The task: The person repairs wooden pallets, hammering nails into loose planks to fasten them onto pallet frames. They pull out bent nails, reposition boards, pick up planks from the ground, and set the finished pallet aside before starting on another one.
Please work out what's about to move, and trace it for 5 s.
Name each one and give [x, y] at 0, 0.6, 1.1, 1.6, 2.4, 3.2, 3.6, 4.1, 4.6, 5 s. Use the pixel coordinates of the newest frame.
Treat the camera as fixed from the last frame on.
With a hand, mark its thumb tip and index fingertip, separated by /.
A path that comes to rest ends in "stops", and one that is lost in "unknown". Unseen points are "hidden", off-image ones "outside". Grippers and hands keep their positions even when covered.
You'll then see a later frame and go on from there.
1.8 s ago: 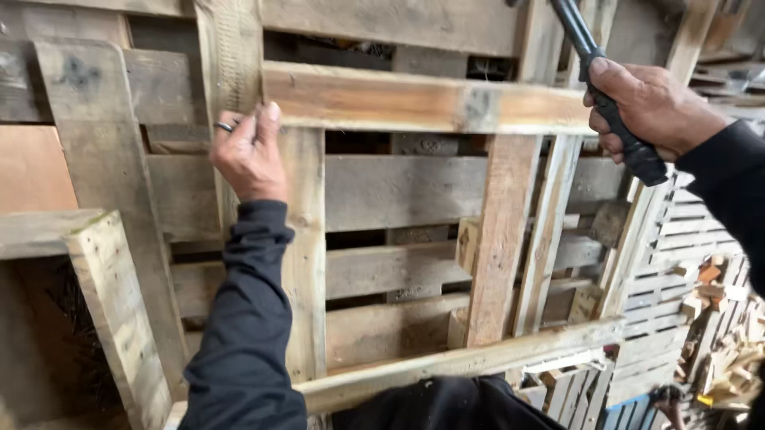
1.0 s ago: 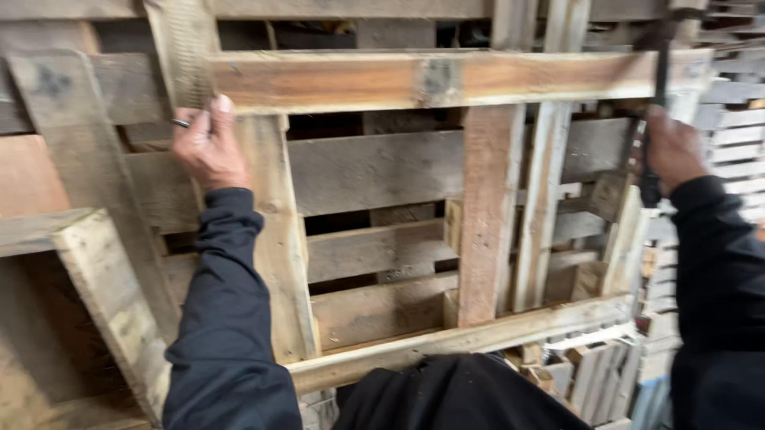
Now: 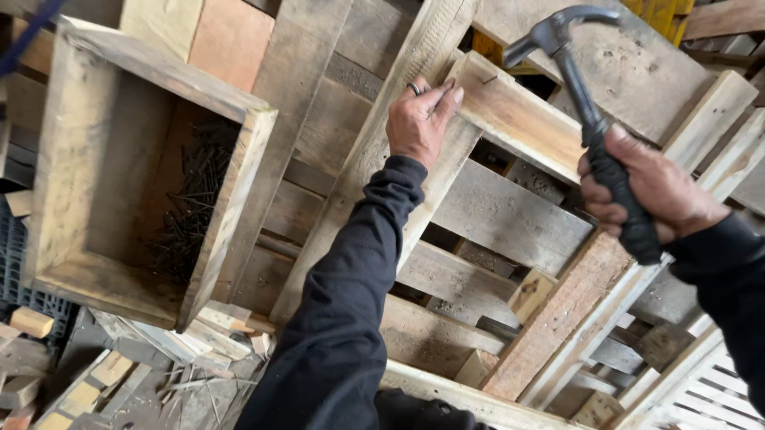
claw hammer with black grip: [592, 123] [596, 107] [599, 129] [527, 238] [498, 224] [535, 159] [601, 170] [534, 160] [526, 163] [530, 170]
small bunch of nails: [447, 86] [451, 88] [449, 91] [444, 103] [442, 97] hidden hidden hidden [397, 120] [412, 140]
orange-streaked plank with grey stain: [562, 146] [571, 145] [628, 166] [622, 155] [622, 159] [625, 175] stops
left hand: [461, 94]/[450, 83] [463, 92]/[456, 92] [463, 97]/[452, 81] [455, 118]/[453, 100] [453, 107]/[447, 90] [456, 86]/[445, 81] [459, 88]/[446, 90] [403, 66]/[399, 79] [380, 83]/[395, 81] [395, 112]/[406, 99]
right hand: [606, 134]/[585, 175] [615, 103]/[587, 151] [621, 147]/[587, 182] [518, 278]/[502, 280] [493, 267]/[501, 267] [535, 194]/[525, 205] [542, 181]/[537, 203] [537, 172]/[526, 202] [526, 182]/[524, 201] [517, 203]/[512, 207]

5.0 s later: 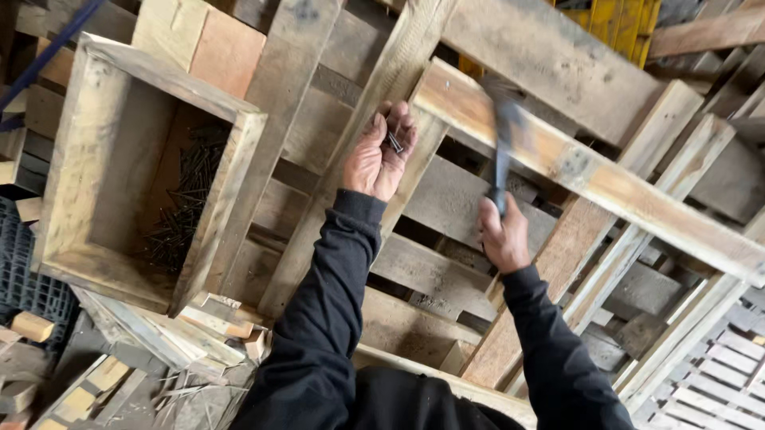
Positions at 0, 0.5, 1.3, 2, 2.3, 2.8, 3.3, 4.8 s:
claw hammer with black grip: [500, 167] [486, 184] [498, 186] [489, 194] [502, 193] [487, 163] [490, 146] [515, 147]
small bunch of nails: [393, 140] [414, 156] [406, 148] [398, 115] [416, 94] [432, 92] hidden hidden
left hand: [378, 115]/[388, 103] [395, 143]/[403, 141] [402, 138]/[400, 145] [407, 114]/[397, 121] [429, 89]/[426, 81] [435, 92]/[435, 79] [383, 92]/[380, 93] [381, 97]/[368, 75]
right hand: [487, 196]/[486, 201] [474, 208]/[470, 216] [487, 221]/[479, 232] [479, 215]/[476, 227] [482, 222]/[481, 228] [479, 203]/[482, 204] [500, 177]/[506, 198] [514, 188]/[506, 202]

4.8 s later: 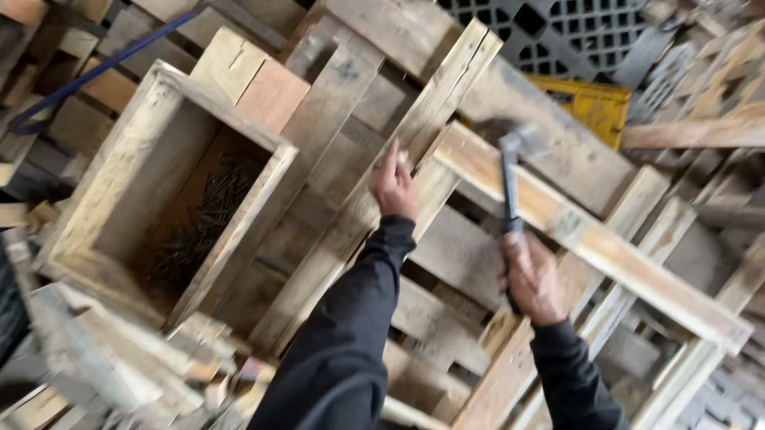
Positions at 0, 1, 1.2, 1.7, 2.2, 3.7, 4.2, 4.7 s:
claw hammer with black grip: [512, 209] [536, 238] [524, 234] [509, 225] [501, 222] [492, 215] [462, 230] [446, 384]
left hand: [400, 154]/[391, 135] [461, 160]/[461, 153] [459, 161]/[461, 155] [409, 161]/[405, 174] [411, 163]/[409, 176] [412, 160]/[410, 173] [238, 172]/[222, 164] [202, 194]/[195, 187]
right hand: [511, 244]/[500, 256] [519, 283]/[503, 274] [501, 267]/[494, 270] [513, 260]/[506, 263] [514, 247]/[509, 258] [490, 244]/[479, 259] [462, 266]/[459, 278] [446, 419]/[437, 429]

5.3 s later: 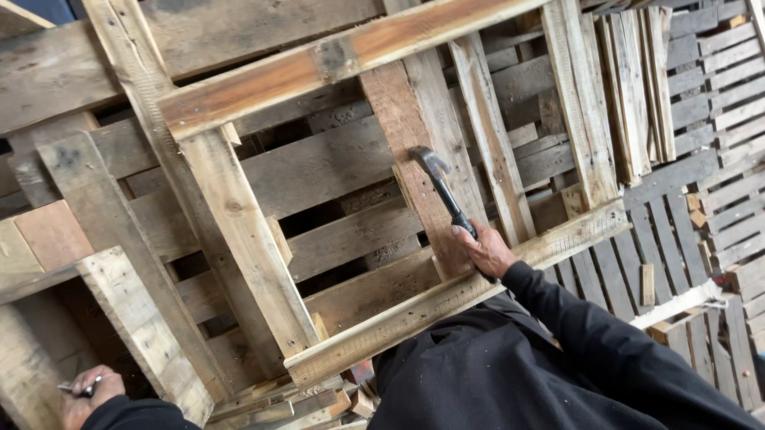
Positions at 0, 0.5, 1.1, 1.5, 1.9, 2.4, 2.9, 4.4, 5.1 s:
claw hammer with black grip: [452, 209] [451, 196] [442, 183] [395, 155] [428, 120] [573, 101] [574, 129] [605, 237] [609, 245]
small bunch of nails: [86, 388] [88, 386] [424, 254] [451, 281] [403, 276] hidden hidden hidden hidden
left hand: [47, 374]/[52, 366] [16, 375]/[33, 370] [401, 216]/[417, 214] [429, 250]/[445, 248] [389, 262]/[399, 264] [417, 248]/[410, 249] [408, 261]/[399, 259] [397, 264]/[398, 274] [404, 252]/[399, 261]
right hand: [454, 229]/[459, 235] [454, 223]/[458, 225] [456, 218]/[462, 214] [427, 179]/[435, 163] [456, 139]/[469, 130] [575, 134]/[585, 126] [587, 156]/[606, 154] [643, 253]/[640, 233] [651, 267]/[641, 245]

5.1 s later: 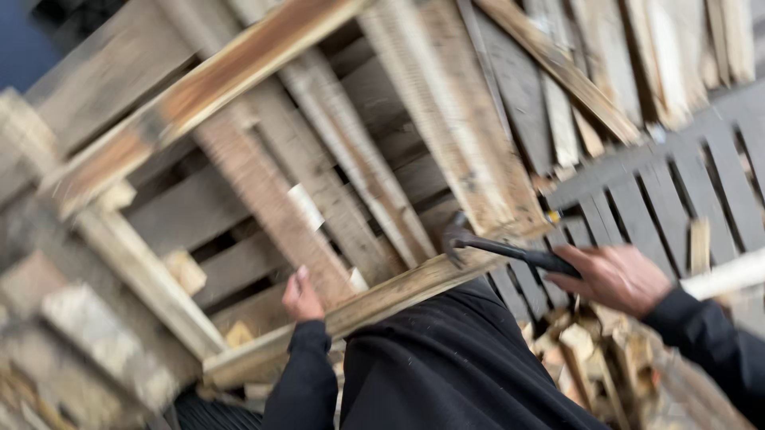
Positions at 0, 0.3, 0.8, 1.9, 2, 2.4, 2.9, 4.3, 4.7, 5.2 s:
claw hammer with black grip: [514, 252] [532, 242] [534, 207] [352, 265] [352, 261] [360, 263] [343, 278] [469, 273] [472, 263] [363, 243]
small bunch of nails: hidden hidden hidden [260, 284] [263, 286] [272, 286] [282, 285] hidden hidden hidden
left hand: [303, 267]/[308, 273] [306, 252]/[307, 252] [301, 235]/[308, 235] [261, 280]/[261, 280] [263, 281]/[264, 282] [268, 271]/[274, 279] [289, 279]/[289, 286] [298, 274]/[299, 271] [300, 269]/[291, 266] [312, 249]/[317, 252]
right hand: [555, 281]/[556, 249] [570, 277]/[583, 253] [549, 235]/[570, 236] [372, 299]/[388, 305] [372, 300]/[386, 305] [375, 297]/[394, 293] [363, 316]/[377, 312] [492, 310]/[500, 291] [519, 282]/[526, 260] [401, 271]/[407, 239]

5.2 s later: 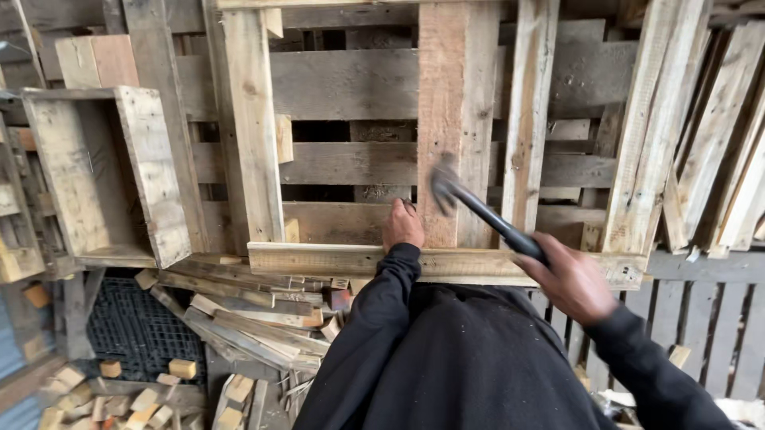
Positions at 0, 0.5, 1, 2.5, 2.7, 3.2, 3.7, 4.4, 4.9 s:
claw hammer with black grip: [490, 219] [447, 171] [464, 189] [483, 120] [504, 85] [486, 21] outside outside outside
left hand: [407, 201]/[404, 207] [422, 209]/[420, 216] [422, 206]/[420, 213] outside outside outside outside outside outside
right hand: [524, 262]/[536, 236] [477, 217]/[500, 198] [480, 225]/[503, 211] [489, 155]/[501, 159] [492, 125]/[501, 129] [489, 67]/[499, 79] [503, 34]/[510, 54] outside/[556, 7] [535, 19]/[534, 41]

